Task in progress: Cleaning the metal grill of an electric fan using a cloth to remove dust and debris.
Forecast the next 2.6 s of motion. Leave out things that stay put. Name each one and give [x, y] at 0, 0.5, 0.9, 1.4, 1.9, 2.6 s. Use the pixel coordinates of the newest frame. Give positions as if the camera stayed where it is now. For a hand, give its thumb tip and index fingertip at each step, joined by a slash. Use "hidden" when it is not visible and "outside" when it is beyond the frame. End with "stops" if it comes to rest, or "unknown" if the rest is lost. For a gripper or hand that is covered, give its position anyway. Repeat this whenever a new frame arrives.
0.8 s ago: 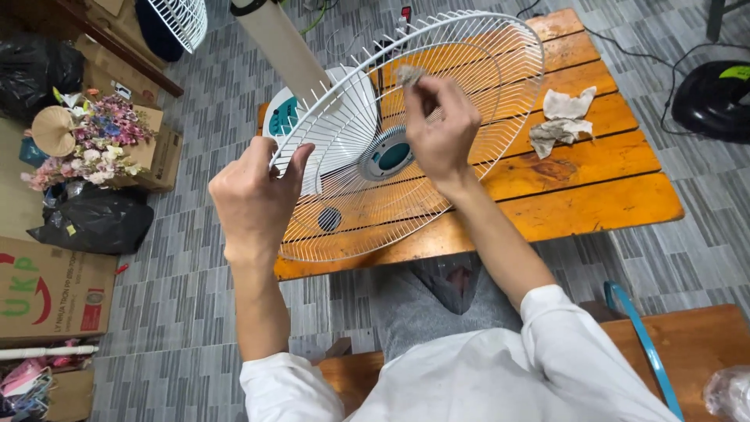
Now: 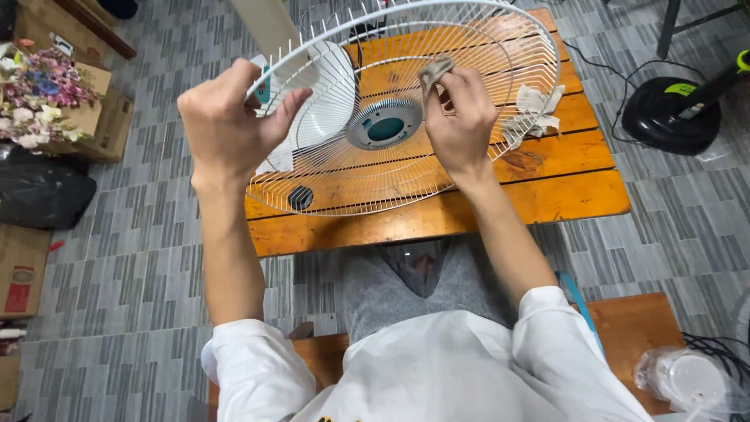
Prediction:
white wire fan grill: [393, 115] [368, 112] [372, 125] [362, 118] [358, 120] [377, 101]
small crumpled gray cloth: [435, 71] [478, 16] [460, 69] [446, 79] [422, 63] [439, 60]
left hand: [312, 94]/[256, 101] [284, 78]/[256, 82] [315, 79]/[262, 40] [452, 94]/[438, 75] [432, 86]/[423, 73] [459, 85]/[448, 73]
right hand: [428, 75]/[434, 70] [477, 21]/[490, 15] [462, 74]/[473, 76] [454, 94]/[451, 85] [496, 52]/[457, 21] [481, 59]/[462, 15]

